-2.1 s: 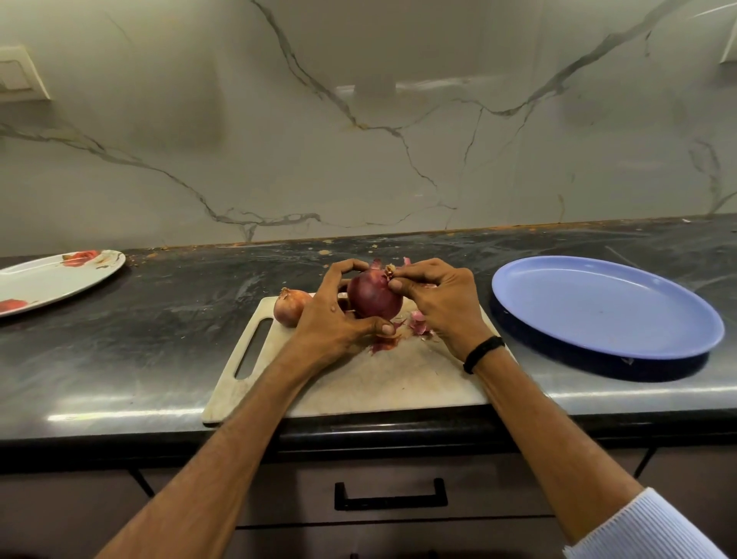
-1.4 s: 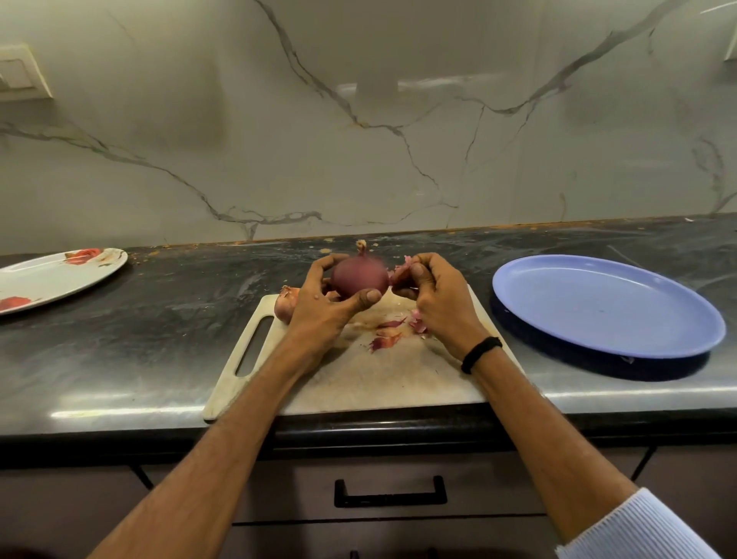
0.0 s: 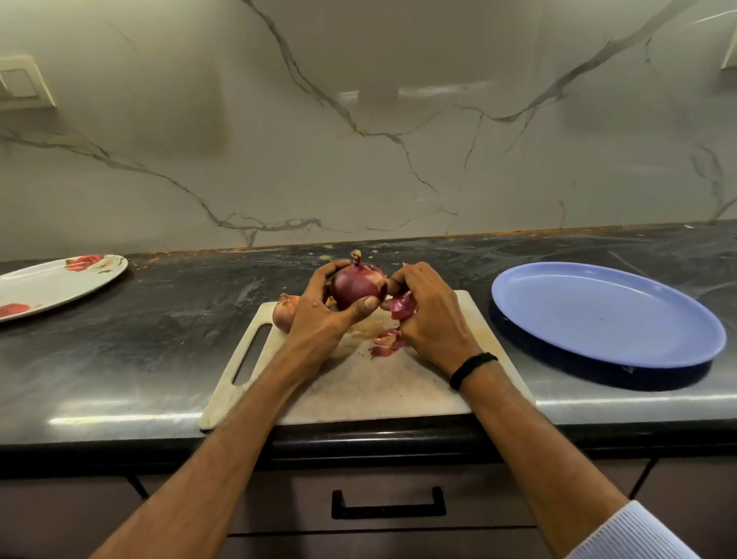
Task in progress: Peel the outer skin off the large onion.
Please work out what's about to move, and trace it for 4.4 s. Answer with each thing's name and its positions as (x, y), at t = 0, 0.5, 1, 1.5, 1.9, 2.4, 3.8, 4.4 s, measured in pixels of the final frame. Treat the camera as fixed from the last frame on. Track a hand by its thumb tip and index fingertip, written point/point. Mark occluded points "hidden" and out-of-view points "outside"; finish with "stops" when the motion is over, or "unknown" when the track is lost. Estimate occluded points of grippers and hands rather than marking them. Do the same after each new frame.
large piece of red onion skin: (402, 305) (381, 353) stops
left hand: (378, 306)/(351, 259) (371, 298)/(349, 262) (384, 311)/(362, 267) (374, 301)/(353, 264) (370, 295)/(357, 269) (370, 287)/(350, 267) (356, 281)/(368, 284) (357, 286)/(370, 286)
right hand: (382, 302)/(393, 296) (375, 321)/(391, 274) (380, 310)/(386, 281) (387, 303)/(391, 290) (381, 302)/(389, 279) (382, 295)/(389, 284) (378, 297)/(385, 276) (385, 295)/(383, 276)

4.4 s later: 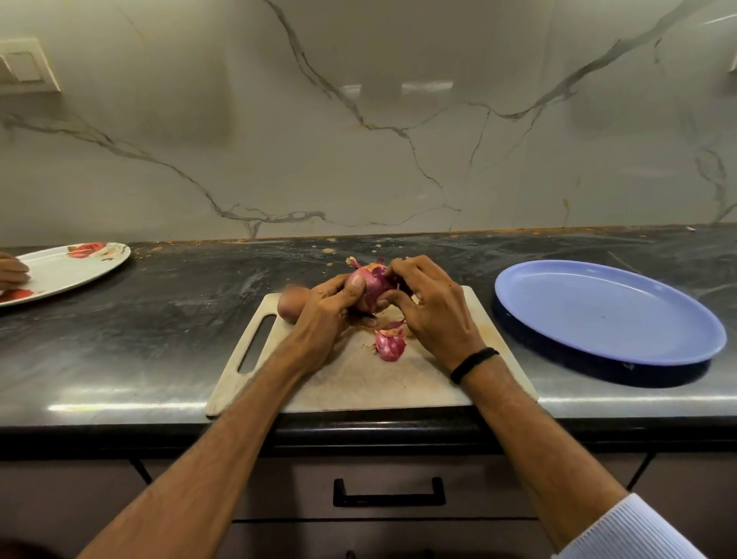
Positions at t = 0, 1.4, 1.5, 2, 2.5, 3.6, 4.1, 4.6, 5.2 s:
left hand: (364, 279)/(376, 279) (357, 274)/(379, 280) (358, 277)/(376, 283) (361, 282)/(375, 284) (360, 276)/(378, 284) (345, 258)/(370, 275) (360, 266)/(377, 278) (343, 256)/(368, 275) (360, 265)/(376, 278)
right hand: (391, 288)/(390, 269) (388, 291)/(388, 268) (389, 291)/(389, 269) (387, 299)/(390, 279) (389, 290)/(390, 275) (372, 306)/(381, 265) (375, 311)/(382, 265) (373, 306)/(387, 302) (376, 312)/(380, 265)

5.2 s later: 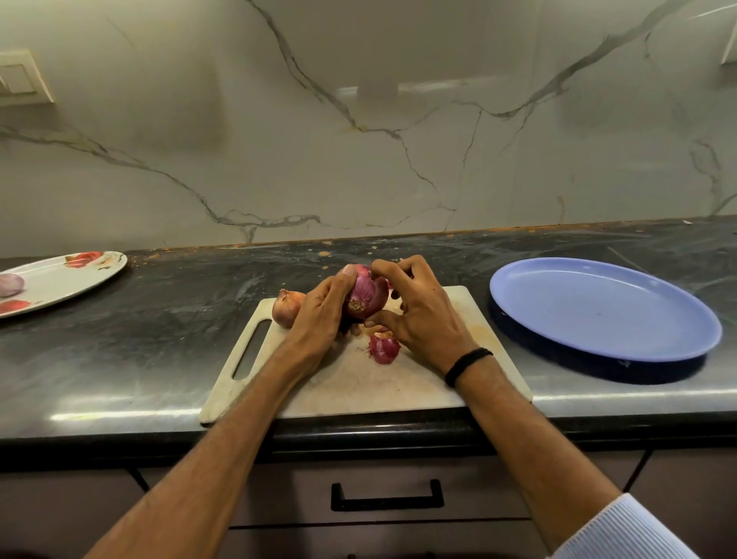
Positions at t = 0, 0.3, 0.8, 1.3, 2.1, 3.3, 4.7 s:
left hand: (352, 268)/(369, 281) (338, 261)/(363, 275) (356, 275)/(369, 283) (353, 273)/(372, 285) (343, 264)/(366, 284) (345, 265)/(366, 282) (356, 272)/(359, 267)
right hand: (369, 314)/(372, 267) (372, 304)/(384, 301) (399, 276)/(391, 263) (397, 283)/(386, 280) (368, 304)/(381, 285) (369, 295)/(381, 260) (375, 304)/(380, 268)

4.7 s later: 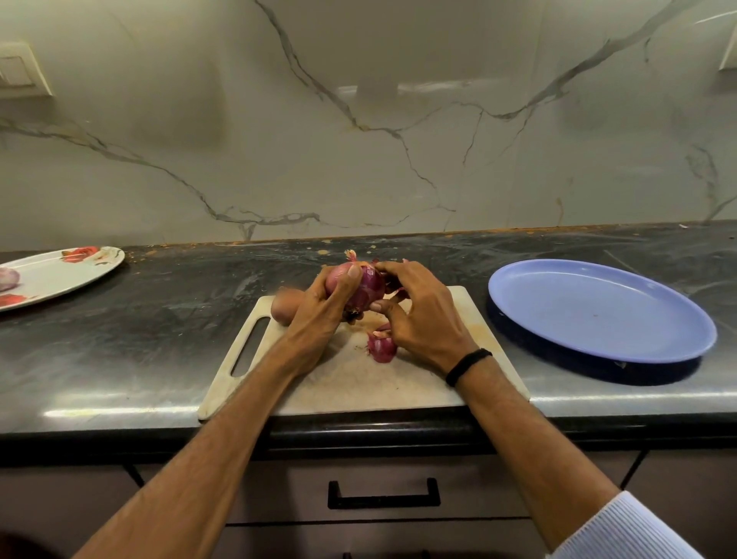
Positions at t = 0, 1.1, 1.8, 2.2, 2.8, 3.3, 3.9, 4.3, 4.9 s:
left hand: (356, 270)/(359, 266) (349, 264)/(364, 277) (343, 263)/(362, 273) (352, 268)/(375, 282) (367, 283)/(363, 274) (366, 285)/(361, 276) (367, 283)/(358, 273) (372, 293)/(362, 278) (364, 280)/(358, 269)
right hand: (374, 302)/(380, 267) (380, 294)/(380, 276) (382, 303)/(388, 265) (395, 289)/(388, 265) (386, 288)/(387, 279) (386, 289)/(386, 280) (395, 279)/(390, 271) (394, 284)/(386, 277) (385, 290)/(385, 271)

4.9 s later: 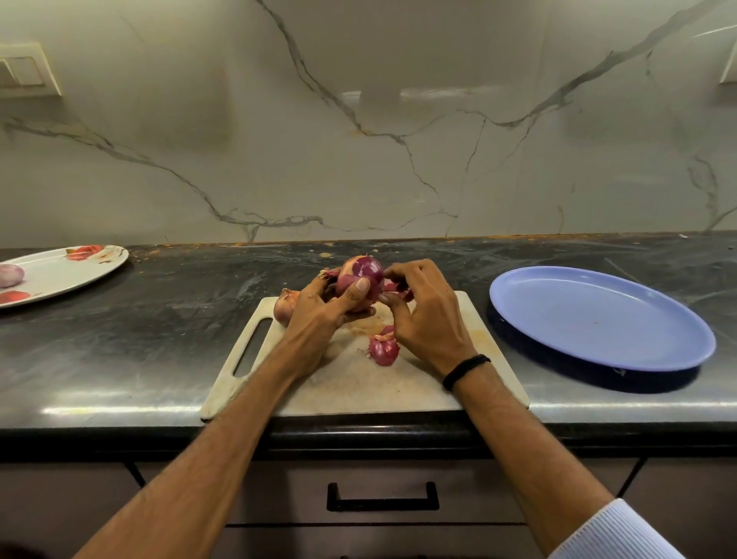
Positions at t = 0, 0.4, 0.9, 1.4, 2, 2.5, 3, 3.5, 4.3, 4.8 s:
left hand: (367, 285)/(361, 273) (364, 293)/(362, 276) (375, 292)/(356, 263) (373, 295)/(354, 265) (372, 298)/(357, 264) (368, 297)/(355, 267) (373, 303)/(361, 271) (359, 286)/(358, 271) stops
right hand: (387, 294)/(388, 276) (376, 298)/(384, 274) (373, 300)/(383, 274) (377, 298)/(386, 276) (382, 298)/(386, 275) (383, 295)/(389, 265) (406, 283)/(396, 279) (396, 286)/(400, 303) (374, 302)/(388, 276) (373, 305)/(389, 275)

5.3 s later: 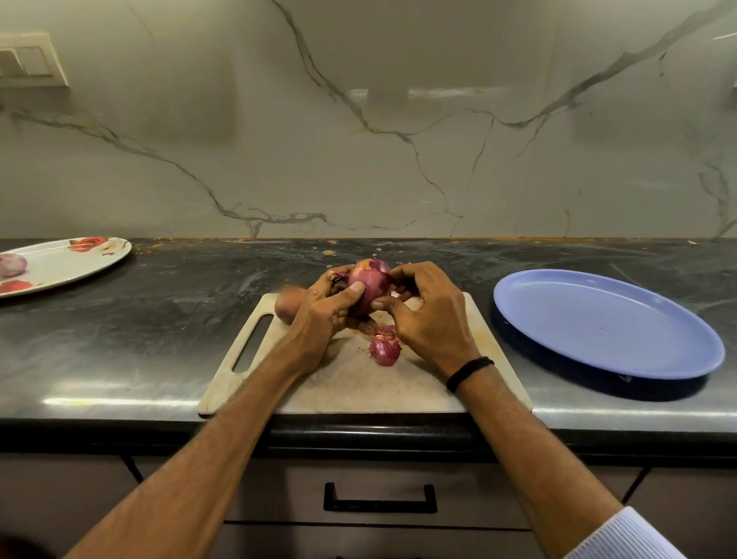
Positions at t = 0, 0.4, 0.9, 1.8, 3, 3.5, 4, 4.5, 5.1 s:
left hand: (362, 286)/(363, 271) (362, 286)/(365, 274) (361, 283)/(355, 268) (361, 283)/(352, 264) (370, 288)/(355, 260) (378, 304)/(356, 260) (385, 310)/(358, 262) (375, 299)/(350, 261) (381, 306)/(356, 265)
right hand: (379, 299)/(392, 275) (385, 299)/(391, 296) (397, 280)/(397, 272) (413, 286)/(403, 280) (386, 292)/(391, 279) (397, 288)/(393, 284) (399, 293)/(394, 295) (402, 285)/(399, 276) (396, 291)/(393, 291)

